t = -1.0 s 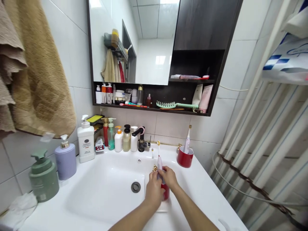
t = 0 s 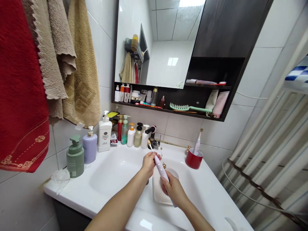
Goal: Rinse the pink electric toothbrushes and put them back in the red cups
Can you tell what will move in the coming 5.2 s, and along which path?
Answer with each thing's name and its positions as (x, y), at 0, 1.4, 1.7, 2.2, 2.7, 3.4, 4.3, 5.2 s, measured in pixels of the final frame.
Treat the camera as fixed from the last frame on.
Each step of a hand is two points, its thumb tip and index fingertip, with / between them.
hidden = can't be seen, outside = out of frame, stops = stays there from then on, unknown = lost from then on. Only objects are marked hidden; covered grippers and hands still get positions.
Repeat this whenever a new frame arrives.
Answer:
pink and blue electric toothbrush: hidden (176, 178) (188, 175) (185, 169) (185, 170) (173, 181) (170, 185) (171, 181)
white toothbrush head: (151, 146) (159, 148) (166, 148) (165, 147) (165, 147) (162, 147) (159, 148) (162, 147)
left hand: (155, 153)/(157, 154) (162, 153)/(163, 154) (169, 152)/(169, 154) (168, 150)/(166, 151) (163, 151)/(162, 151) (165, 152)/(165, 154) (164, 154)/(162, 158) (166, 153)/(166, 158)

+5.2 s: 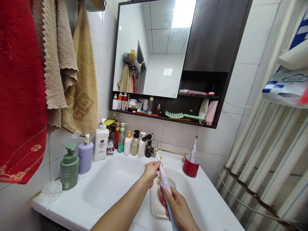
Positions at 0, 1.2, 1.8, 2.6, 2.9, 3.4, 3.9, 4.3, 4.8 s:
red cup with gold ornament: (167, 191) (168, 194) (174, 163) (173, 158) stops
red cup with gold ornament: (191, 167) (191, 167) (191, 167) (191, 167) (191, 167) (191, 167) (191, 167) (189, 165) (186, 175)
pink and blue electric toothbrush: (167, 190) (170, 171) (177, 150) (174, 146) stops
pink Hello Kitty electric toothbrush: (193, 154) (193, 154) (193, 154) (193, 154) (193, 154) (193, 154) (193, 154) (193, 155) (193, 165)
white toothbrush head: (157, 155) (172, 150) (178, 137) (175, 134) stops
left hand: (161, 161)/(162, 166) (165, 197)/(167, 190) (174, 164)/(173, 161) (169, 151)/(166, 142) (185, 145)/(173, 126) (163, 132)/(173, 148) (164, 162)/(171, 179) (165, 175)/(168, 185) (160, 197)/(158, 193)
right hand: (164, 188)/(162, 192) (169, 172)/(168, 174) (175, 152)/(174, 153) (179, 148)/(183, 144) (182, 146)/(194, 133) (194, 142)/(183, 153) (184, 166)/(183, 178) (190, 162)/(193, 161) (187, 176)/(188, 176)

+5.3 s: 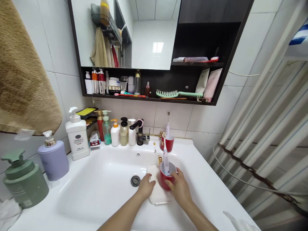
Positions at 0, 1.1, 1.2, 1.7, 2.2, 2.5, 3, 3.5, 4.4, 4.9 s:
red cup with gold ornament: (167, 176) (161, 170) stops
pink Hello Kitty electric toothbrush: (166, 162) (160, 177) (161, 188) (162, 189) (164, 187) (165, 188) (165, 190) (165, 191) (165, 192) (156, 183)
white toothbrush head: (164, 140) (161, 134) (166, 142) (172, 146) (173, 147) (173, 148) (174, 148) (173, 149) (175, 149) (155, 145)
left hand: (154, 182)/(152, 175) (155, 165)/(165, 174) (156, 171)/(167, 181) (159, 173)/(167, 186) (161, 175)/(168, 188) (160, 175)/(168, 189) (158, 174)/(169, 191) (160, 175)/(169, 192) (161, 177)/(170, 195) (149, 167)/(158, 181)
right hand: (170, 179)/(168, 178) (161, 154)/(158, 154) (166, 154)/(161, 154) (170, 154)/(166, 156) (170, 155)/(169, 157) (170, 155)/(169, 157) (171, 155)/(170, 158) (171, 156)/(170, 158) (172, 154)/(171, 157) (157, 148)/(157, 151)

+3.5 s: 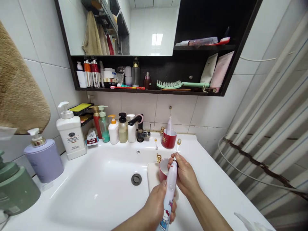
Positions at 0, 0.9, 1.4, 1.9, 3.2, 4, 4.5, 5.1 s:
pink Hello Kitty electric toothbrush: (169, 194) (169, 194) (158, 184) (155, 172) (171, 188) (168, 186) (168, 188) (167, 189)
white toothbrush head: (178, 146) (179, 146) (157, 143) (152, 139) (152, 143) stops
white toothbrush head: (156, 144) (156, 144) (156, 144) (156, 144) (179, 145) (176, 145) stops
left hand: (164, 176)/(174, 195) (165, 178)/(175, 199) (151, 167)/(161, 182) (148, 165)/(161, 177) (164, 176)/(175, 194) (163, 175)/(172, 191) (161, 173)/(173, 191) (160, 173)/(174, 190)
right hand: (175, 154)/(174, 157) (177, 152)/(175, 155) (159, 145)/(159, 148) (153, 135)/(153, 134) (176, 152)/(177, 159) (172, 151)/(170, 159) (174, 152)/(171, 159) (175, 152)/(172, 158)

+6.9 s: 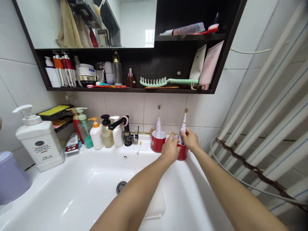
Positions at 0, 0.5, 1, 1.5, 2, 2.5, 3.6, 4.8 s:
red cup with gold ornament: (158, 141) (159, 155) (149, 193) (142, 187) stops
pink and blue electric toothbrush: (158, 128) (155, 139) (148, 164) (140, 188) (148, 183) (150, 200) (153, 196) (135, 181)
white toothbrush head: (159, 111) (155, 118) (146, 134) (149, 134) (165, 148) (164, 150) (181, 150) (147, 145)
left hand: (179, 147)/(179, 141) (157, 160)/(158, 156) (147, 204)/(152, 196) (131, 180)/(143, 185) (144, 192)/(146, 203) (145, 194)/(152, 209) (146, 196)/(149, 210) (125, 175)/(141, 185)
right hand: (181, 131)/(180, 130) (165, 142)/(168, 135) (144, 161)/(143, 155) (142, 168)/(138, 164) (158, 158)/(154, 160) (159, 160)/(156, 163) (168, 155)/(164, 155) (142, 143)/(142, 144)

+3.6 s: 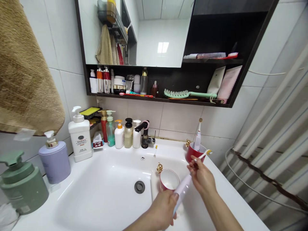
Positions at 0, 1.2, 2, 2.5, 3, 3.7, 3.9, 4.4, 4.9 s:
pink and blue electric toothbrush: (181, 191) (164, 178) (185, 197) (184, 197) (182, 196) (181, 194) (181, 193) (180, 195) (179, 196)
white toothbrush head: (203, 155) (164, 149) stops
white toothbrush head: (155, 150) hidden (196, 156) (193, 154) (190, 153) (188, 152) stops
left hand: (177, 190)/(177, 203) (158, 170)/(168, 182) (174, 190)/(187, 210) (172, 187)/(187, 210) (172, 188)/(185, 208) (172, 186)/(182, 204) (173, 187)/(182, 203) (174, 186)/(185, 203) (175, 186)/(181, 202)
right hand: (192, 158)/(187, 159) (164, 147)/(163, 148) (193, 160)/(193, 159) (192, 160)/(190, 158) (190, 159)/(187, 159) (186, 160)/(183, 160) (186, 159)/(183, 161) (184, 160)/(182, 164) (184, 161)/(182, 164)

